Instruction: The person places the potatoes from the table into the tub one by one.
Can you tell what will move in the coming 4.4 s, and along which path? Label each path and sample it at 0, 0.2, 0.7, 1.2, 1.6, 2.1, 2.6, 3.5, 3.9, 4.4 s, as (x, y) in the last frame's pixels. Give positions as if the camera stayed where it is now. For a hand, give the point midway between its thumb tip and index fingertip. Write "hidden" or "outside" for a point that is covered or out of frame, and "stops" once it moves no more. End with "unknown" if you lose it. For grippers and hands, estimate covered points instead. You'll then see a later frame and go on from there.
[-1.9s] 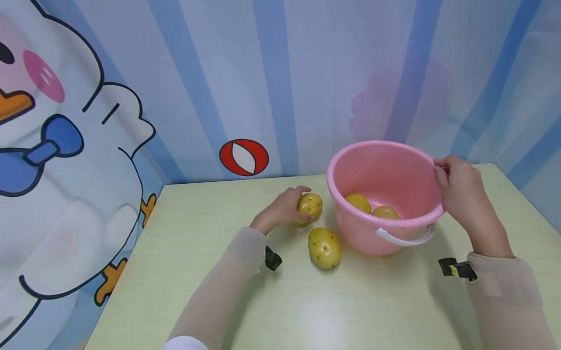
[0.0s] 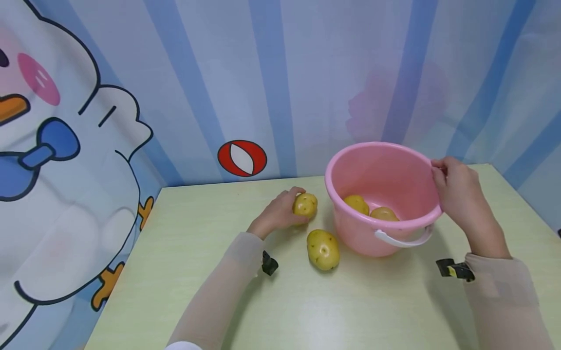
yellow potato: (305, 205) (304, 205) (303, 204) (301, 198) (302, 195) (303, 188) (306, 182) (318, 166) (326, 163) (338, 163)
left hand: (305, 202) (304, 202) (303, 202) (301, 196) (302, 194) (303, 188) (306, 181) (317, 167) (325, 163) (335, 163)

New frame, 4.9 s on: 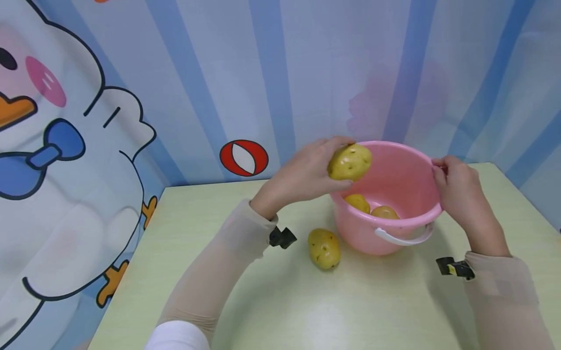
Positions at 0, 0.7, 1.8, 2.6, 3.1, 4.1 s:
yellow potato: (350, 162) (372, 168) (392, 205) stops
left hand: (347, 163) (365, 168) (365, 173) (347, 167) (336, 164) (314, 169)

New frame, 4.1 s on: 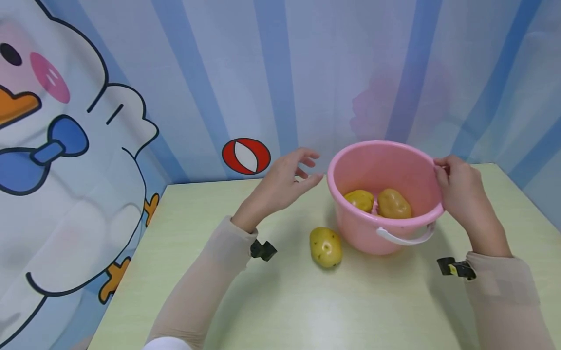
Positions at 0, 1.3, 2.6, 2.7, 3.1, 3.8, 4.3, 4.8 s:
left hand: (317, 168) (316, 205) (329, 232) (329, 234) (330, 240) (331, 243) (329, 242) (325, 237)

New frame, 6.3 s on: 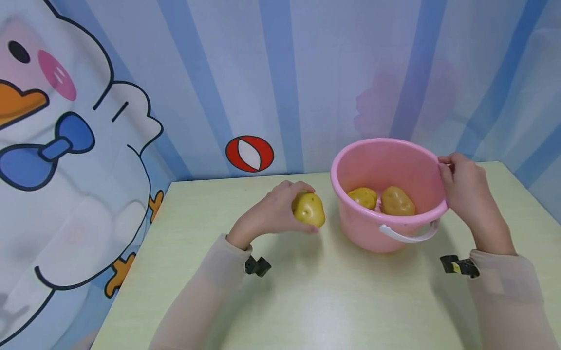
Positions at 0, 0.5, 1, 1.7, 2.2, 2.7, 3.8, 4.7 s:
yellow potato: (309, 210) (309, 198) (316, 187) (332, 174) (351, 168) (366, 165) (385, 199) (385, 199)
left hand: (313, 209) (314, 198) (320, 189) (337, 177) (353, 171) (367, 169) (382, 165) (365, 167)

